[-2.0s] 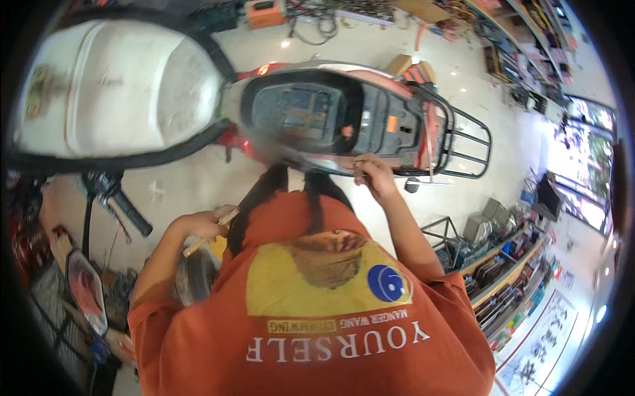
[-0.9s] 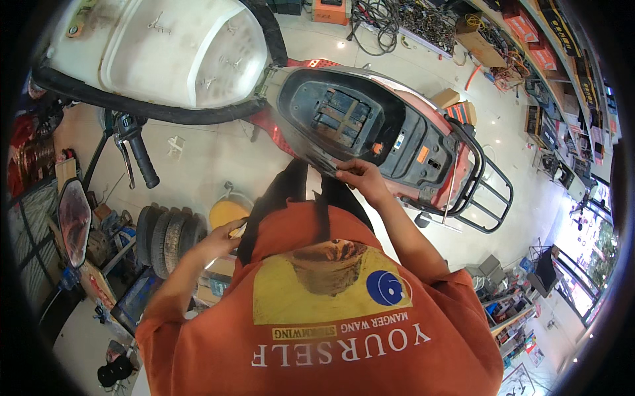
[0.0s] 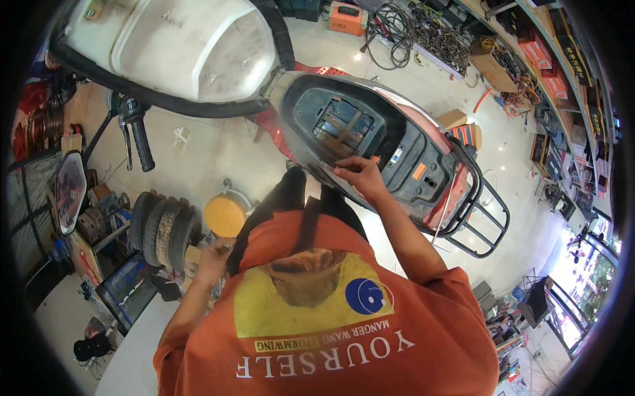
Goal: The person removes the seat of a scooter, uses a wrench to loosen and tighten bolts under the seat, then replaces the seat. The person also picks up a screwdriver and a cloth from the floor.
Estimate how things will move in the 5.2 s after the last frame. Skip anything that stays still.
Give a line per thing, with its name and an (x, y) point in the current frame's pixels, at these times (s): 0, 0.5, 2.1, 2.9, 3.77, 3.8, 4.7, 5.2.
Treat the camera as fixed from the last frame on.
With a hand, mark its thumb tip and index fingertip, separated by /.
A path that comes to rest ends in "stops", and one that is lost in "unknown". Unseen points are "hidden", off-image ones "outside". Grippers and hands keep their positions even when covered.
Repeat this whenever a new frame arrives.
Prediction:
left hand: (236, 253)/(235, 239) (233, 243)/(235, 227) (300, 129)/(280, 121) (300, 129)/(282, 121) (290, 111)/(276, 109) (290, 112)/(275, 110) (287, 112)/(272, 107) (284, 113)/(272, 110)
right hand: (334, 171)/(336, 165) (315, 166)/(318, 164) (304, 115)/(304, 112) (303, 118)/(300, 112) (305, 120)/(301, 113) (304, 120)/(301, 113) stops

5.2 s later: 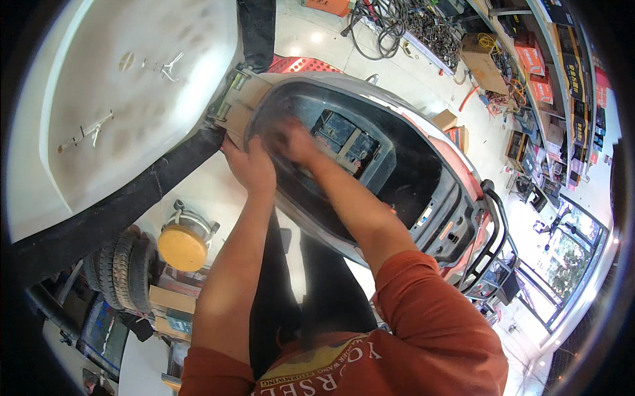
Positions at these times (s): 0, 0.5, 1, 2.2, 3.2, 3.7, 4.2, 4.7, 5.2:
small metal bolt: hidden hidden hidden hidden hidden hidden hidden (307, 116) (295, 105)
right hand: (274, 141)/(272, 130) (275, 140)/(275, 130) (276, 141)/(276, 131) (277, 140)/(276, 131) (276, 142)/(277, 129) (275, 139)/(277, 129) (278, 133)/(282, 123) (308, 119)/(311, 116) (298, 110)/(298, 104)

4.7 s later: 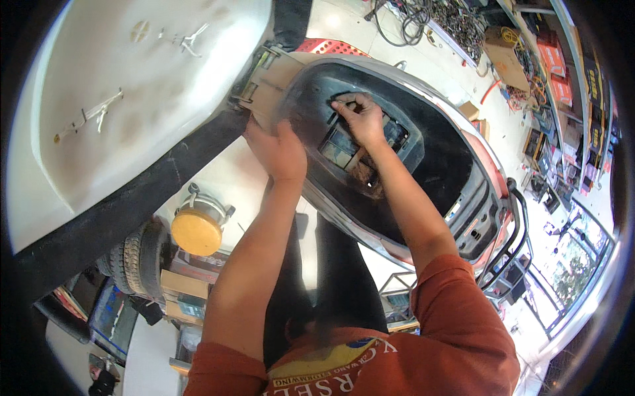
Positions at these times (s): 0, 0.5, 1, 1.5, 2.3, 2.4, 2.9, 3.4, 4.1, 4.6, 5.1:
small metal bolt: (334, 101) (322, 89) stops
right hand: (337, 105)/(339, 101) (325, 95)/(325, 88) (325, 93)/(325, 87) (323, 94)/(325, 88) (321, 93)/(325, 88) (320, 94)/(326, 89) (321, 92)/(326, 86) (319, 95)/(321, 89) (319, 93)/(325, 89) (319, 98)/(322, 93) (320, 97)/(325, 88)

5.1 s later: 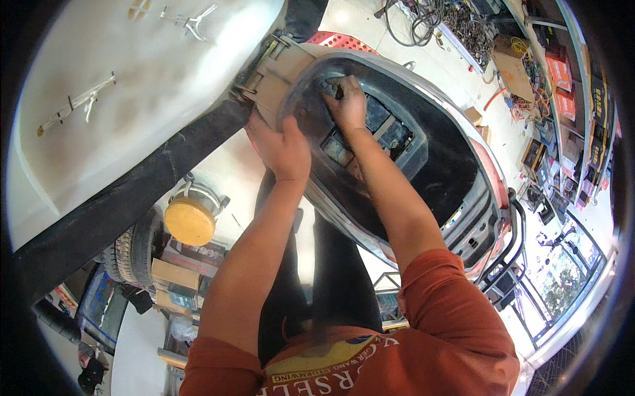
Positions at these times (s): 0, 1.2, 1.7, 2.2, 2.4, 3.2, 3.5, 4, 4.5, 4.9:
left hand: (285, 117)/(262, 104) (285, 127)/(256, 104) (285, 127)/(254, 103) (287, 128)/(256, 104) (289, 130)/(257, 104) (289, 125)/(255, 101) (289, 127)/(254, 102) (290, 127)/(256, 101) (289, 130)/(256, 102) (284, 127)/(253, 101)

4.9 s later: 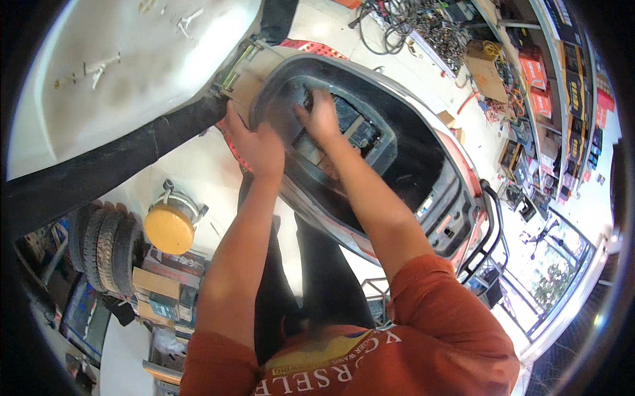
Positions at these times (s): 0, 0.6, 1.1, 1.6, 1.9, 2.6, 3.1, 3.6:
T-handle socket wrench: hidden (468, 252) (456, 260) (514, 225) (368, 100) (338, 77) (339, 85) (346, 77)
left hand: (257, 126)/(229, 102) (255, 161)/(250, 152) (307, 222)/(308, 217) (328, 220)/(333, 217) (311, 215)/(314, 208) (282, 199)/(287, 198) (351, 143)/(328, 126) (341, 129)/(327, 119)
right hand: (299, 105)/(306, 94) (441, 285)/(451, 275) (447, 283)/(454, 269) (505, 254)/(509, 237) (376, 120)/(378, 111) (343, 89)/(340, 82) (321, 76)/(326, 93) (351, 96)/(347, 87)

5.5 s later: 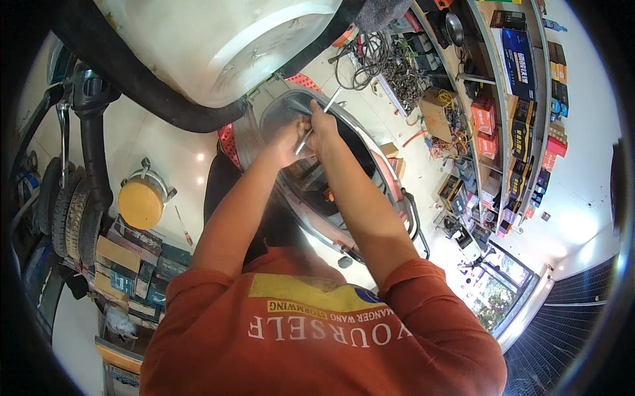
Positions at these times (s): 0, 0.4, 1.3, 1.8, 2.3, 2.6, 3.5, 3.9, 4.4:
T-handle socket wrench: (316, 121) (319, 112) (310, 109) (306, 102) (317, 115) (308, 117) (324, 122) (321, 112) (316, 128)
left hand: (302, 117)/(312, 127) (312, 126)/(309, 119) (315, 105)/(308, 100) (310, 130)/(303, 122) (303, 84)/(309, 67) (310, 120)/(303, 108) (307, 135)/(305, 114) (307, 110)/(308, 105) (303, 115)/(308, 113)
right hand: (313, 102)/(306, 116) (321, 116)/(321, 103) (326, 118)/(323, 107) (311, 107)/(312, 102) (311, 121)/(325, 122) (317, 125)/(323, 121) (317, 100)/(310, 118) (317, 117)/(312, 100) (314, 97)/(300, 112)

